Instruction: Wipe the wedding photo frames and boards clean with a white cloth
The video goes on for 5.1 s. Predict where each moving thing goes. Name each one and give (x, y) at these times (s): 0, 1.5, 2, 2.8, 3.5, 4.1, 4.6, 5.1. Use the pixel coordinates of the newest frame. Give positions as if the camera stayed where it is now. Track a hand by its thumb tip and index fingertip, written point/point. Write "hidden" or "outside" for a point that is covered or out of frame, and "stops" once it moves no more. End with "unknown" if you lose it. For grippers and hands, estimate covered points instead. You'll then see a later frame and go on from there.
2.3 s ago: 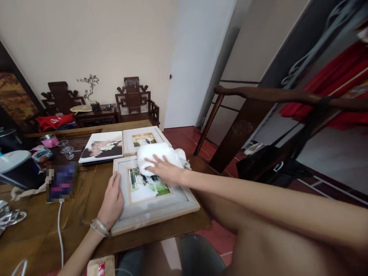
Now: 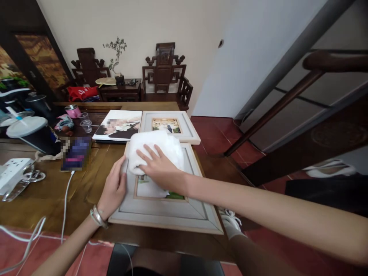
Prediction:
white fluffy cloth: (155, 152) (204, 163) (200, 205) (172, 193) (165, 202) (166, 187) (166, 158) (172, 176)
left hand: (127, 173)/(127, 157) (129, 174)/(136, 160) (128, 173)/(134, 159) (126, 177)/(133, 162) (125, 180)/(132, 164) (126, 178)/(133, 163) (126, 175)/(132, 160) (127, 174)/(131, 159)
right hand: (149, 173)/(141, 170) (205, 177)/(183, 174) (196, 231)/(176, 229) (177, 214)/(149, 207) (177, 227)/(146, 221) (166, 212)/(144, 204) (176, 179)/(156, 176) (169, 211)/(150, 198)

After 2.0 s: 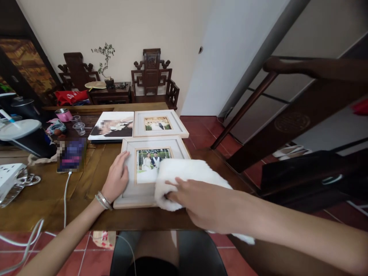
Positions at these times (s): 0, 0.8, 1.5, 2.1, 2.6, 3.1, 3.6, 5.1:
white fluffy cloth: (191, 182) (167, 176) (162, 183) (162, 172) (160, 149) (166, 164) (157, 161) hidden
right hand: (188, 202)/(173, 206) (172, 192)/(148, 191) (173, 202)/(147, 202) (163, 192)/(143, 189) (170, 167)/(152, 167) (166, 194)/(148, 186) (161, 189)/(142, 180) unknown

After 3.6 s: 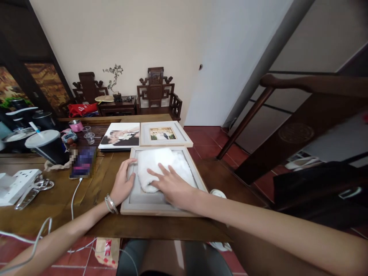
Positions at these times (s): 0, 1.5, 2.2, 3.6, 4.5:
white fluffy cloth: (164, 169) hidden (178, 151) (168, 192) (175, 195)

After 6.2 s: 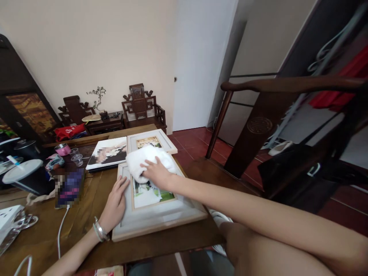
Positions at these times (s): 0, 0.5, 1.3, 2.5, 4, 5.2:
white fluffy cloth: (151, 163) (180, 183) (175, 182) hidden (166, 179) (154, 161)
right hand: (153, 176)/(143, 174) (181, 199)/(169, 201) (178, 201)/(166, 201) unknown

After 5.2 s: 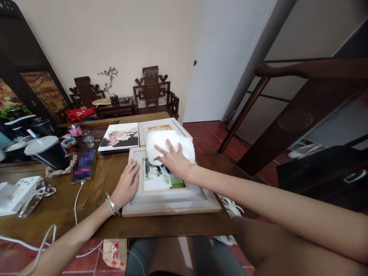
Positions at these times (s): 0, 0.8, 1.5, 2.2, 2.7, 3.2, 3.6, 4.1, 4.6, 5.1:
white fluffy cloth: (170, 147) (158, 146) (182, 181) (196, 179) (150, 142) (189, 146) (198, 185) (182, 152) (180, 159) (177, 167)
left hand: (139, 174)/(142, 165) (138, 169)/(137, 156) (139, 172)/(141, 164) stops
right hand: (171, 166)/(156, 163) (153, 160)/(143, 159) (187, 205)/(176, 206) (191, 197)/(185, 199) (155, 161)/(144, 160) (184, 157)/(179, 161) (209, 194)/(186, 199) (186, 170)/(171, 165) unknown

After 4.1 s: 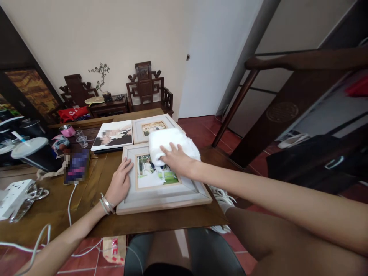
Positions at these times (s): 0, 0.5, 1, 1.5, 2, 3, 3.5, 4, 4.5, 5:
white fluffy cloth: (173, 148) (170, 155) (167, 163) (161, 167) (145, 154) (159, 182) (174, 186) (165, 161) (159, 145) (177, 141)
left hand: (129, 174)/(136, 163) (129, 175)/(135, 163) (129, 172)/(134, 164) (130, 173)/(134, 164) (127, 167)/(127, 156) (131, 171)/(136, 164) (131, 172)/(136, 164) (129, 175)/(136, 163) (128, 176)/(137, 164) (127, 176)/(134, 164)

